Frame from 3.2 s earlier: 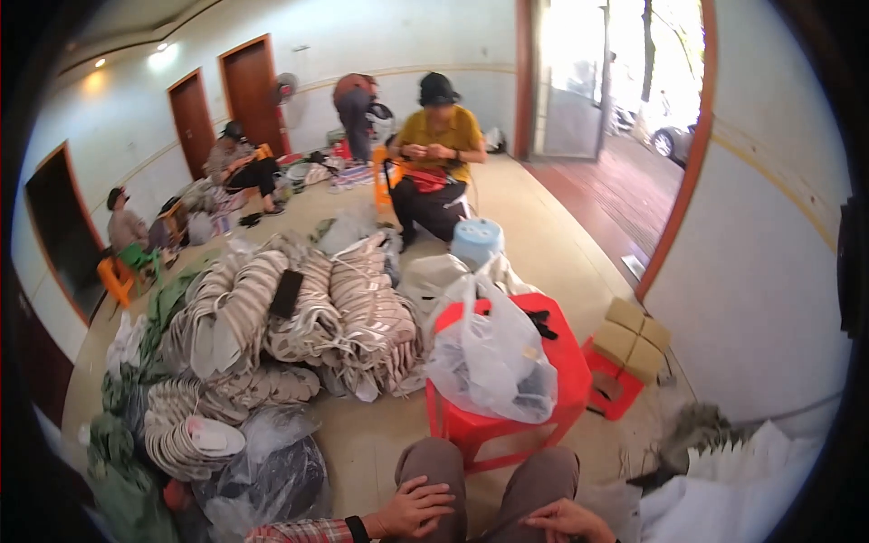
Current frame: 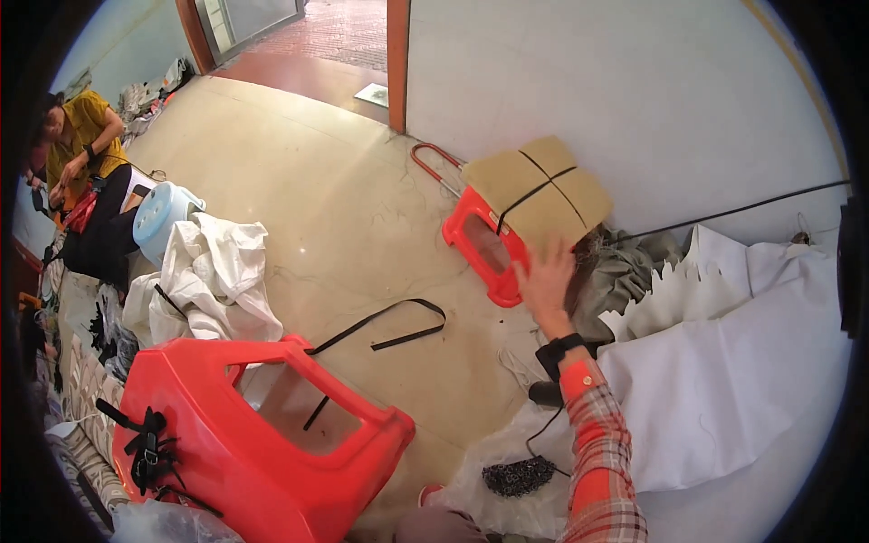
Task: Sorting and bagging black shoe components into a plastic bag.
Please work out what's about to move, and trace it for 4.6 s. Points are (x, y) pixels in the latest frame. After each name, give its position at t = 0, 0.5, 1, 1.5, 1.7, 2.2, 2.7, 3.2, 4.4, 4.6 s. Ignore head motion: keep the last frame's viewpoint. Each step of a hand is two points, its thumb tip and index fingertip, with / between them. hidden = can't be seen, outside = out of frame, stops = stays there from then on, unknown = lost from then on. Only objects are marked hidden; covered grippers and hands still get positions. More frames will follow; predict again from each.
small red stool with cardboard seat pad: (523, 217) (542, 219) stops
right hand: (543, 253)/(557, 229) (570, 265)/(561, 233) (467, 287)/(448, 250) (420, 362)/(421, 354) (463, 387)/(463, 382) (436, 534)/(417, 509) outside outside (408, 381)/(404, 352) (361, 351)/(350, 316)

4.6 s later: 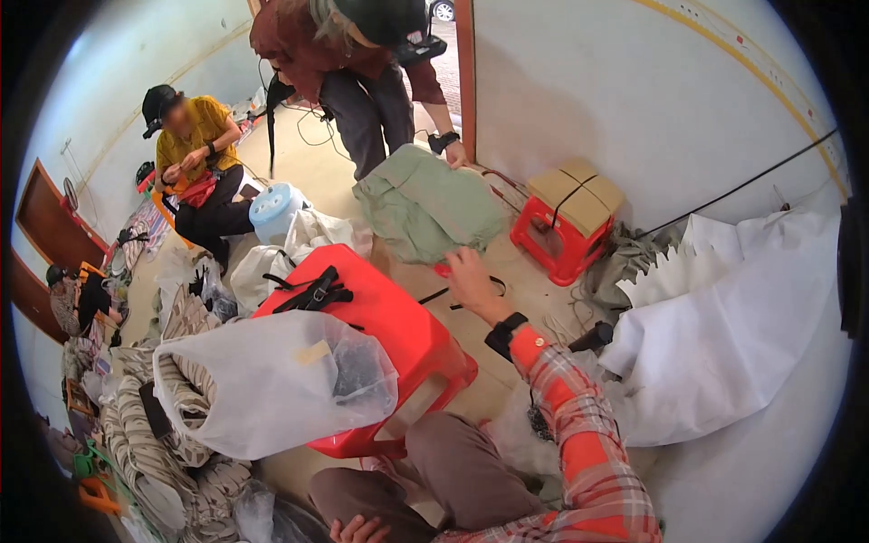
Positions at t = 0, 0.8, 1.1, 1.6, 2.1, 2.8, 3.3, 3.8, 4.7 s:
left hand: (382, 540)/(387, 528) (478, 336)/(473, 314) (401, 496)/(397, 480) (366, 535)/(360, 520) (381, 541)/(380, 529) (395, 537)/(397, 524) outside/(393, 532) (383, 540)/(386, 530) outside/(388, 537)
right hand: (453, 275)/(449, 253) (571, 232)/(582, 215) (600, 398)/(581, 389) (669, 443)/(664, 433) (599, 235)/(598, 223) (587, 252)/(586, 225) (582, 207)/(579, 216) (518, 354)/(509, 343) (484, 422)/(475, 418)

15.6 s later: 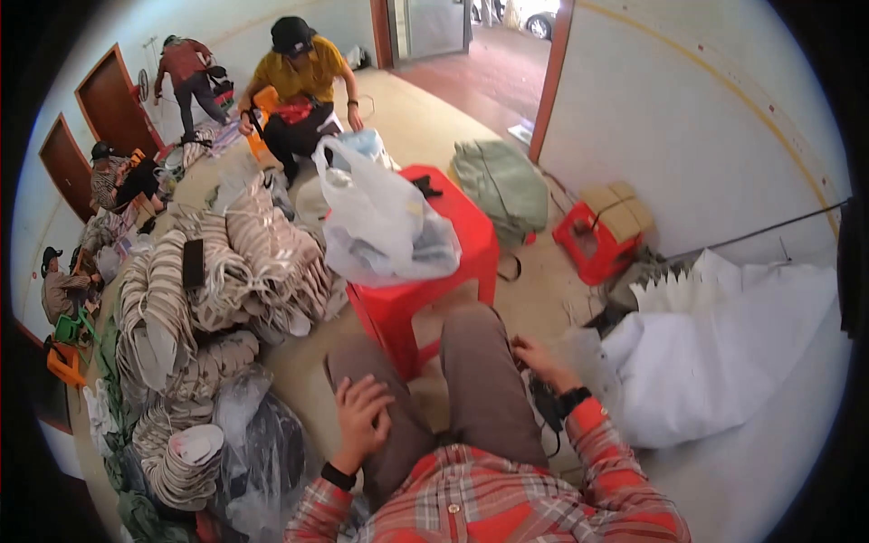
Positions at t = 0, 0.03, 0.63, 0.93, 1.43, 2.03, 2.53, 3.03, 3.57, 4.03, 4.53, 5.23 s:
translucent plastic bag of black straps: (387, 225) (387, 225) (382, 232) (433, 232) (430, 247) (394, 253) (394, 241) (403, 237) (402, 245) (413, 242) (410, 247) (430, 242)
left hand: (390, 419)/(396, 411) (387, 413)/(394, 405) (388, 276)/(378, 244) (394, 289)/(383, 263) (412, 279)/(401, 260) (318, 248)/(317, 229) (344, 240)/(320, 228) (345, 235)/(364, 231) (354, 246)/(344, 246) (394, 268)/(380, 226) (406, 275)/(388, 223) (399, 329)/(408, 313)
right hand: (513, 353)/(505, 352) (514, 353)/(507, 351) (410, 222)/(418, 198) (532, 216)/(534, 210) (428, 289)/(426, 276) (446, 243)/(448, 233) (404, 267)/(389, 234) (410, 211)/(400, 197) (417, 211)/(420, 195) (440, 268)/(427, 223) (423, 267)/(419, 225) (583, 397)/(579, 391)

